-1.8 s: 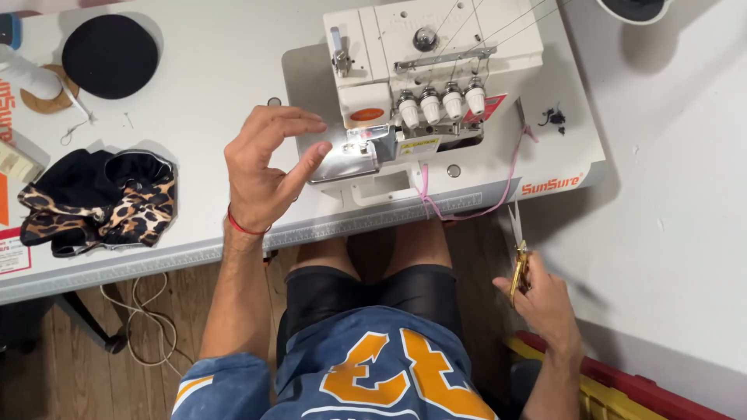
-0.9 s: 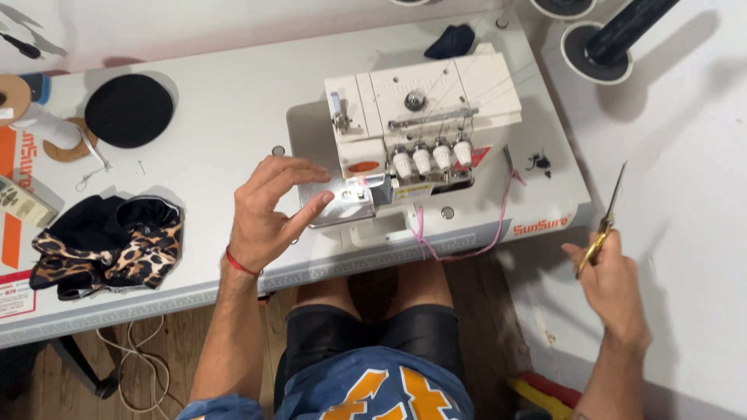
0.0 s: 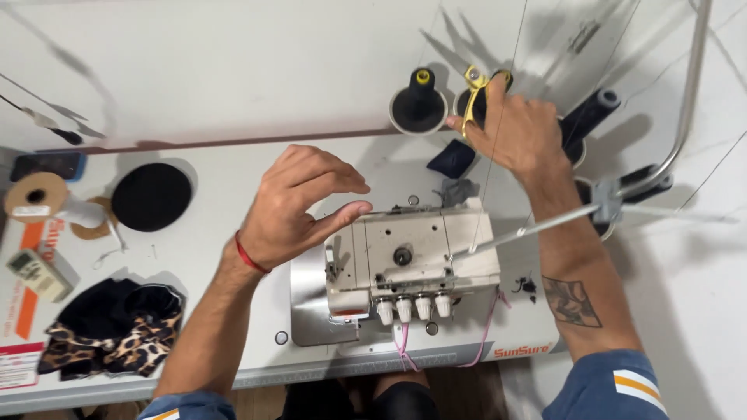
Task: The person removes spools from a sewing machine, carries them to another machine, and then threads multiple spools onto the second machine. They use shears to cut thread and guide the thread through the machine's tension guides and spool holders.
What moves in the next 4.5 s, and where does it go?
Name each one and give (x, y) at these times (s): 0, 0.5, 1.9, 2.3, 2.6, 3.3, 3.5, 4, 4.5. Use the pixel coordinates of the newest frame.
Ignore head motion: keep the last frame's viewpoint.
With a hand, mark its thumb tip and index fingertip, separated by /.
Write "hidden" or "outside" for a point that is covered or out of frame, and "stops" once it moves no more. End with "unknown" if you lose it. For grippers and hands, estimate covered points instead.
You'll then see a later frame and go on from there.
gold-handled shears: (472, 84) (482, 83) (570, 246) (578, 341) (588, 370) (604, 341) (664, 334) outside outside
pair of black thread spools with yellow cores: (448, 96) (448, 96) (481, 91) (480, 97) (487, 56) (205, 314) stops
left hand: (372, 208)/(363, 194) (347, 110)/(342, 102) (481, 102)/(494, 76) (494, 82)/(485, 87) (475, 67)/(484, 32) (209, 311)/(191, 293) (209, 313)/(191, 293) (225, 320)/(204, 287) (222, 320)/(196, 290)
right hand: (448, 121)/(503, 75) (459, 129)/(487, 106) (531, 266)/(552, 247) (543, 353)/(550, 356) (555, 381)/(559, 397) (570, 335)/(585, 350) (614, 342)/(645, 355) (718, 262)/outside (719, 214)/outside

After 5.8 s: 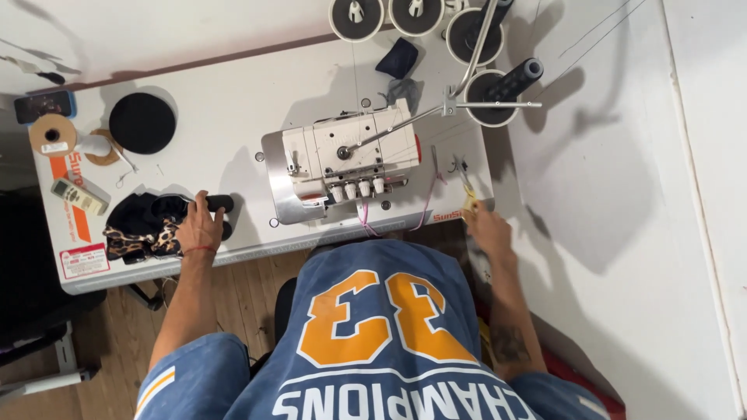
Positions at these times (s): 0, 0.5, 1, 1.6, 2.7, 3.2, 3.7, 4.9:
gold-handled shears: (468, 190) (450, 171) (440, 191) (440, 191) (440, 191) (440, 191) (440, 191) hidden
pair of black thread spools with yellow cores: (219, 212) (224, 216) (227, 215) (226, 217) (231, 219) (237, 230) (227, 257) outside
pair of dark thread spools with grey cores: (502, 52) (502, 52) (502, 52) (502, 52) (494, 56) (506, 38) (595, 70) (325, 309)
left hand: (223, 210)/(206, 192) (227, 214)/(210, 197) (230, 213)/(211, 193) (231, 215)/(210, 194) (236, 214)/(219, 208) (242, 227)/(225, 221) (230, 253)/(211, 249) (210, 413)/outside
right hand: (459, 212)/(472, 207) (446, 189)/(455, 192) (397, 118)/(398, 122) (414, 120)/(405, 132) (483, 75)/(503, 52) (485, 21)/outside (615, 35)/(620, 54) (313, 312)/(289, 308)

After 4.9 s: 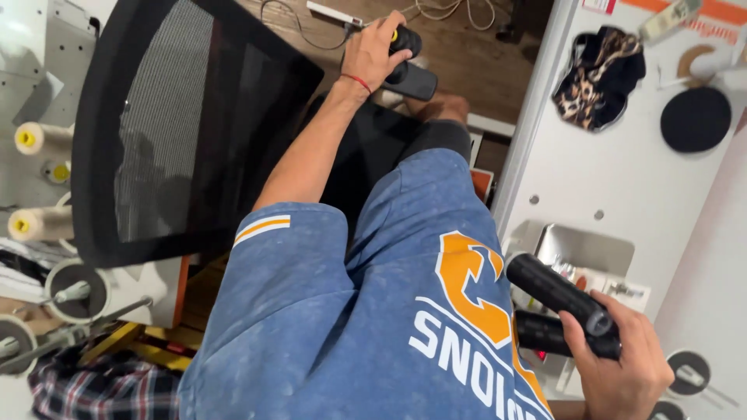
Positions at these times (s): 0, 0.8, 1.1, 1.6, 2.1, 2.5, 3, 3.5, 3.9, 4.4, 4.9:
pair of black thread spools with yellow cores: (400, 49) outside outside outside outside outside outside outside outside stops
pair of dark thread spools with grey cores: (560, 315) outside outside outside outside outside outside outside outside stops
left hand: (410, 54)/(401, 29) outside outside outside outside outside outside outside outside outside (501, 26)/(525, 51)
right hand: (568, 307)/(598, 299) outside outside outside outside outside outside outside outside outside outside

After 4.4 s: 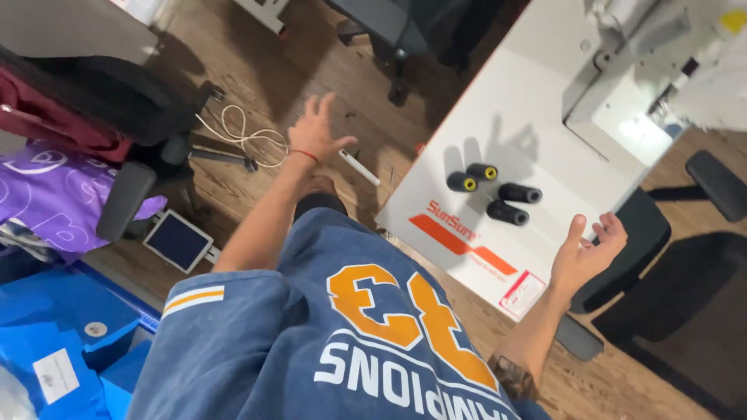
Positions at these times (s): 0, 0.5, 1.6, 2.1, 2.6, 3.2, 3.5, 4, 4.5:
gold-handled shears: hidden hidden outside outside outside outside outside outside (369, 236)
left hand: (356, 142)/(333, 96) outside outside unknown
right hand: (584, 220)/(609, 216) (458, 60)/(486, 57) outside outside outside outside outside (356, 46)/(351, 48) (377, 237)/(373, 237)

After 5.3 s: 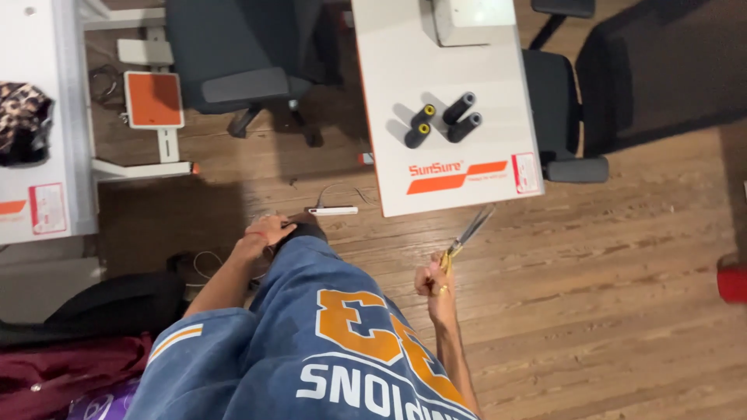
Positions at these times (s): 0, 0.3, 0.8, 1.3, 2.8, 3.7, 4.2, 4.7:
gold-handled shears: (455, 247) (483, 254) (501, 36) outside outside (520, 84) (529, 117) (534, 110)
left hand: (299, 222)/(289, 220) (340, 223)/(337, 218) (345, 222)/(340, 216) (347, 221)/(339, 220) (351, 214)/(345, 214) outside outside outside
right hand: (432, 262)/(433, 258) (454, 268)/(463, 259) (475, 84)/(503, 85) outside outside (504, 122)/(513, 121) (510, 151)/(518, 156) (515, 144)/(523, 151)

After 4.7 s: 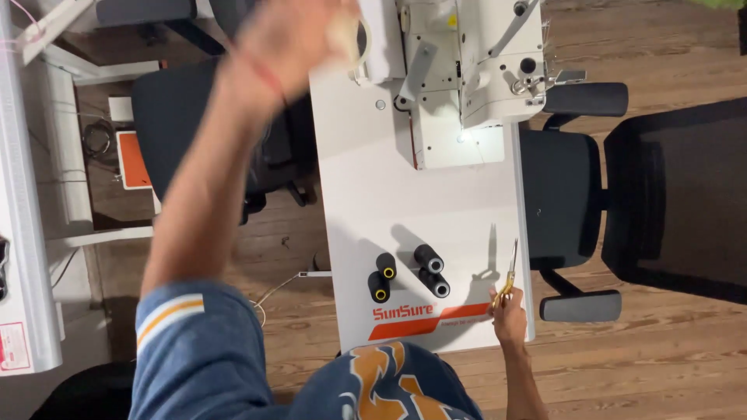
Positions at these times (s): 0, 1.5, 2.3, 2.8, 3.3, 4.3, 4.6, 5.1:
gold-handled shears: (509, 281) (521, 297) (531, 326) (609, 362) outside outside outside outside
cream thread spool: (342, 35) (369, 237) stops
cream thread spool: hidden (341, 72) (353, 205) (358, 211) stops
left hand: (349, 83)/(358, 63) (353, 92)/(335, 54) (353, 223)/(353, 190) (460, 304)/(461, 280) outside outside outside outside
right hand: (493, 293)/(505, 295) (501, 304)/(514, 308) (510, 323)/(522, 330) (586, 362)/(594, 370) outside outside outside outside

